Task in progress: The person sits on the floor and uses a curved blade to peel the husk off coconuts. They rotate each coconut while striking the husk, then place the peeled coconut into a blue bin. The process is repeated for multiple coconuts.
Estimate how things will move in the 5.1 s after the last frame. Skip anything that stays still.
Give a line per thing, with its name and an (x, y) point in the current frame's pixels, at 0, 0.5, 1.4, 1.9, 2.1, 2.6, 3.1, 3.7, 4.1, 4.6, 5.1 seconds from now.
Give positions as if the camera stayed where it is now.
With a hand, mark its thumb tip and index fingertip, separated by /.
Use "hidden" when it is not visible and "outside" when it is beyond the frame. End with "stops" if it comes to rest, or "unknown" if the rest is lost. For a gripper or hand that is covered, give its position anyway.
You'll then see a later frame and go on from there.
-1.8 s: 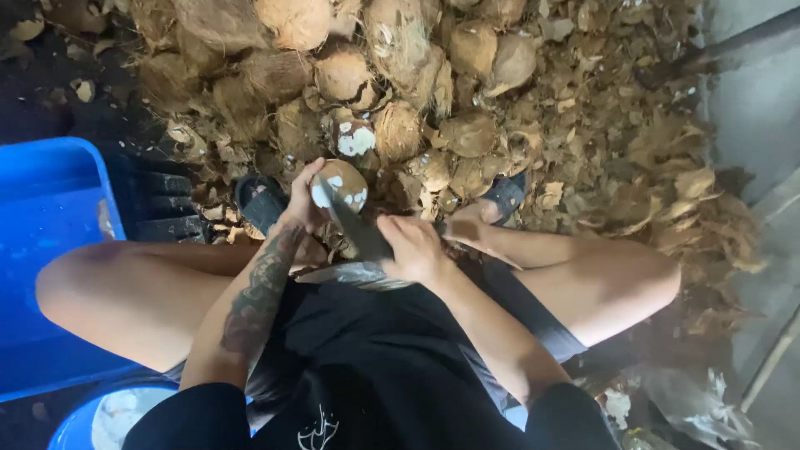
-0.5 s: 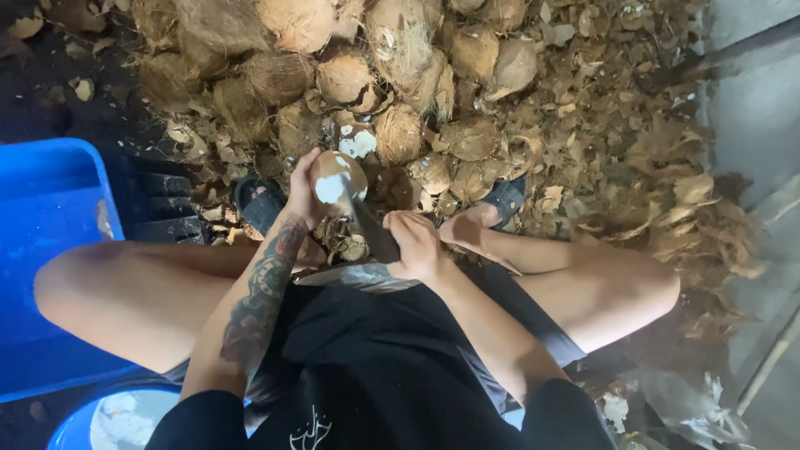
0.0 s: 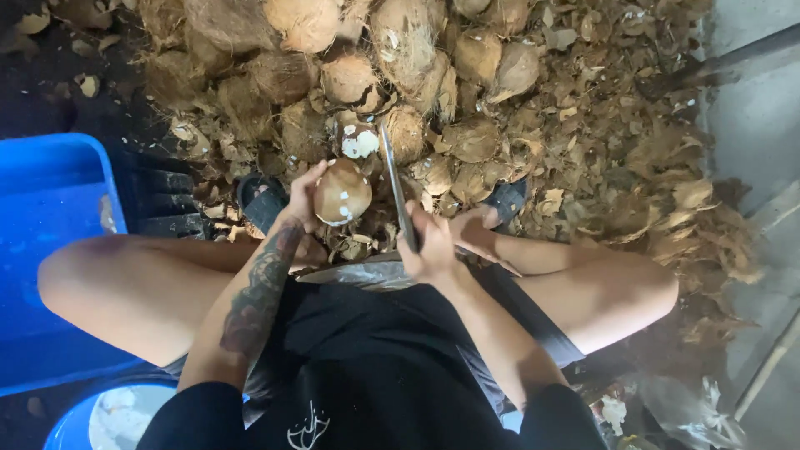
peeled brown coconut with white patches: (341, 193) (339, 186) (341, 193) (345, 166) (348, 167) (283, 118) outside (120, 177) (97, 185) stops
curved blade with purple handle: (398, 190) (378, 198) (406, 169) (474, 122) (466, 121) (445, 140) hidden hidden hidden hidden (463, 144)
left hand: (324, 163)/(346, 168) (311, 153)/(341, 161) (322, 156)/(348, 167) (338, 173)/(327, 145) (338, 174)/(329, 148) (282, 123)/(265, 89) (60, 281)/(57, 262) (117, 284)/(114, 285) (47, 273)/(44, 269) (88, 26)/(83, 19) (303, 179)/(302, 174)
right hand: (398, 235)/(402, 224) (382, 245)/(388, 229) (393, 204)/(402, 191) (459, 158)/(479, 133) (453, 166)/(475, 137) (305, 99)/(308, 82) outside (147, 189)/(140, 167) (87, 160)/(86, 162) outside/(309, 23) (452, 183)/(459, 180)

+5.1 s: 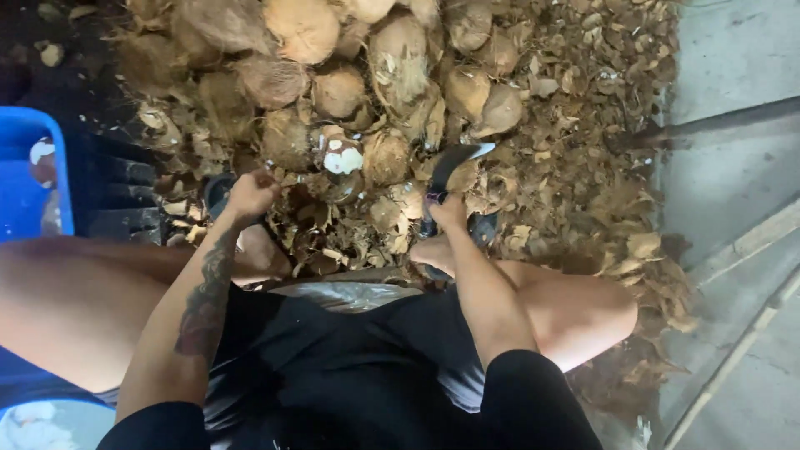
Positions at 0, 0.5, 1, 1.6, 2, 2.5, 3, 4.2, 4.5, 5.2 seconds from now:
curved blade with purple handle: (444, 171) (451, 159) (543, 140) (518, 166) (654, 330) (375, 222) (351, 237) (416, 170) (398, 222) (398, 222)
fibrous tan coconut: (386, 156) (386, 156) (382, 158) (301, 179) (277, 183) (283, 186) (285, 191) (312, 215) (321, 221) (336, 231)
left hand: (278, 186)/(277, 179) (330, 149)/(322, 137) (394, 172)/(380, 122) (262, 141)/(296, 146) (234, 157)/(271, 157) (261, 152)/(264, 153) (248, 165)/(275, 164) (290, 176)/(316, 187) (305, 174)/(320, 186) (315, 204)/(334, 178)
right hand: (429, 208)/(436, 206) (440, 182)/(437, 196) (510, 176)/(504, 173) (434, 218)/(441, 219) (445, 357)/(444, 357) (368, 297)/(376, 312) (367, 289)/(379, 311) (413, 202)/(425, 200) (299, 189)/(293, 194) (426, 139)/(384, 170)

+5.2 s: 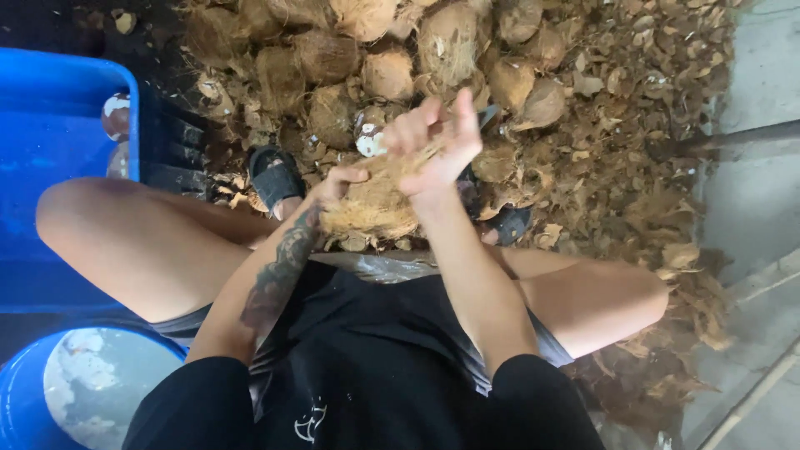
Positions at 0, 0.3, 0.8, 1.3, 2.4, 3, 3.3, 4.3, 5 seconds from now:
fibrous tan coconut: (371, 200) (369, 181) (373, 194) (372, 204) (394, 184) (373, 160) (375, 180) (367, 200) (365, 175)
tuft of coconut husk fibre: (422, 150) (548, 138) (492, 151) (430, 167) (461, 157) (469, 165) (453, 188) (444, 177) (438, 178)
left hand: (354, 170)/(373, 149) (329, 219)/(360, 146) (370, 150)/(393, 172) (384, 191)/(421, 173) (377, 150)/(407, 151) (345, 136)/(374, 136) (351, 147)/(375, 155) (358, 167)/(378, 168) (344, 142)/(377, 145)
right hand: (475, 100)/(433, 126) (632, 84)/(571, 76) (395, 131)/(385, 175) (486, 67)/(452, 150) (503, 123)/(495, 134) (426, 150)/(429, 150) (397, 191)/(402, 183) (418, 175)/(425, 168) (396, 181)/(403, 157)

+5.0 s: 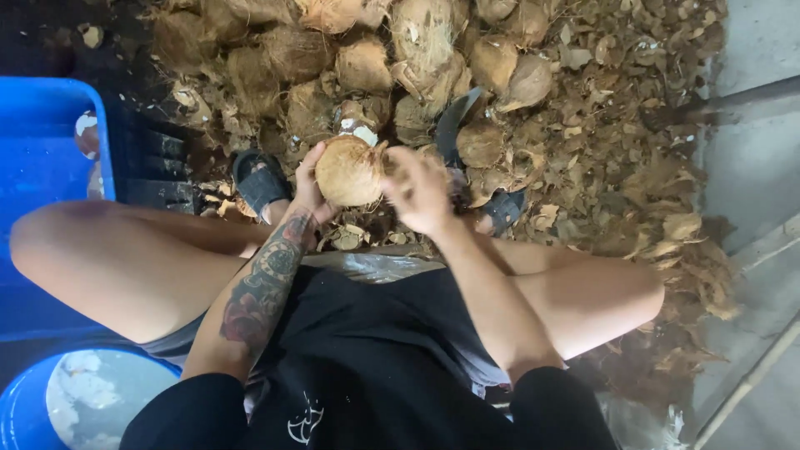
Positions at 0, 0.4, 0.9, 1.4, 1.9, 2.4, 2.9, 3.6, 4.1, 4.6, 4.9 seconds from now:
curved blade with purple handle: (448, 134) (448, 134) (448, 134) (454, 124) (461, 108) (320, 233) (357, 215) (360, 194) (376, 194) (360, 203) (358, 214)
fibrous tan coconut: (348, 172) (345, 181) (320, 155) (314, 156) (321, 161) (325, 163) (327, 169) (323, 163) (321, 169) (317, 166) (314, 156)
tuft of coconut husk fibre: (422, 169) (449, 150) (520, 144) hidden hidden hidden hidden hidden hidden hidden hidden
left hand: (322, 141)/(358, 140) (323, 152)/(354, 152) (291, 117)/(320, 114) (283, 130)/(313, 129) (295, 131)/(325, 137) (295, 141)/(328, 141) (305, 142)/(328, 145) (298, 137)/(327, 139) (288, 129)/(331, 137) (291, 140)/(321, 138) (280, 123)/(323, 122)
right hand: (380, 176)/(385, 150) (455, 151)/(458, 135) (505, 150)/(524, 136) (446, 193)/(467, 159) (414, 167)/(426, 185) (372, 285)/(362, 263) (365, 270)/(374, 290) (369, 270)/(378, 275) (387, 246)/(388, 248) (374, 258)/(377, 267) (362, 274)/(366, 281)

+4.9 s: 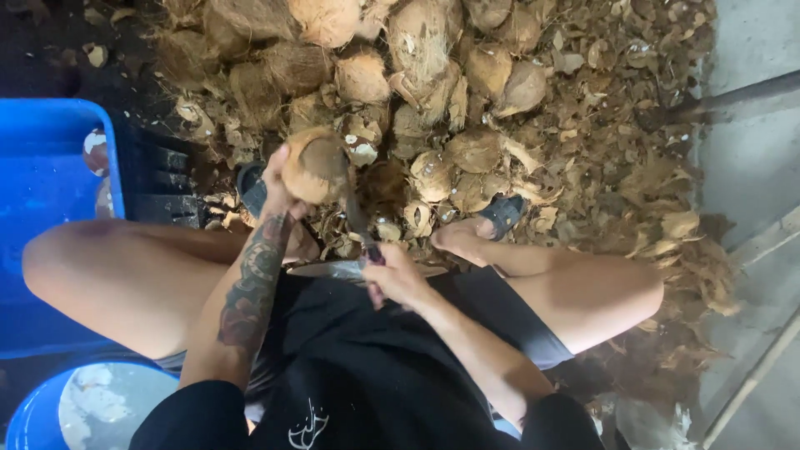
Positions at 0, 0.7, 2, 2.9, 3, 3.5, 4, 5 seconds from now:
curved blade with purple handle: (358, 219) (380, 199) (484, 235) (395, 229) (392, 189) (401, 217) (368, 210) (492, 309)
left hand: (280, 133)/(322, 131) (272, 140)/(309, 131) (290, 141)/(321, 142) (291, 140)/(324, 138) (289, 138)/(322, 131) (280, 143)/(314, 135) (300, 149)/(324, 142) (302, 157)/(318, 156)
right hand: (363, 279)/(366, 285) (389, 260)/(390, 261) (389, 275)/(395, 276) (392, 264)/(394, 270) (394, 258)/(395, 265) (393, 260)/(394, 265) (382, 271)/(383, 275) (397, 266)/(396, 267)

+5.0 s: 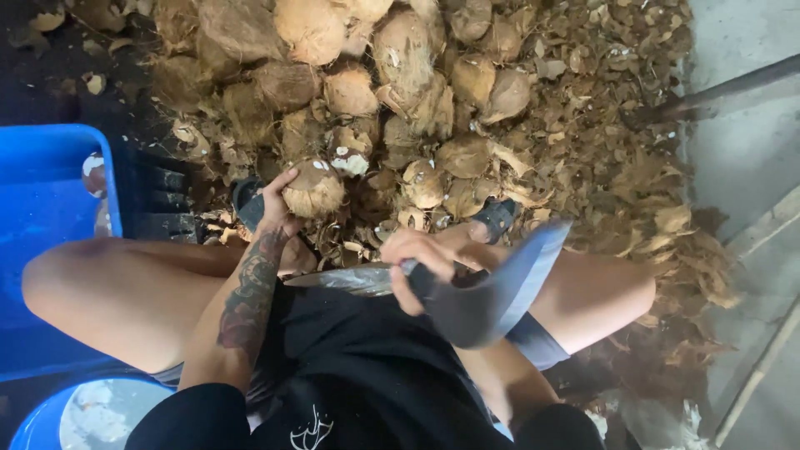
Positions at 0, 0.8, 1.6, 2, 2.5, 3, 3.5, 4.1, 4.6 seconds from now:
curved blade with purple handle: (488, 306) (378, 234) (399, 196) (392, 239) (369, 229) (377, 217) (461, 296) (447, 282) (340, 219)
left hand: (297, 170)/(313, 168) (286, 160)/(312, 158) (284, 160)/(314, 161) (268, 162)/(304, 159) (282, 157)/(313, 158) (284, 168)/(299, 153) (283, 160)/(306, 154) (278, 161)/(310, 159) (281, 160)/(307, 152)
right hand: (392, 267)/(391, 269) (374, 263)/(376, 273) (386, 246)/(388, 252) (383, 268)/(384, 272) (380, 266)/(387, 280) (370, 262)/(375, 262) (371, 259)/(369, 257) (365, 260)/(371, 270) (358, 281)/(360, 285)

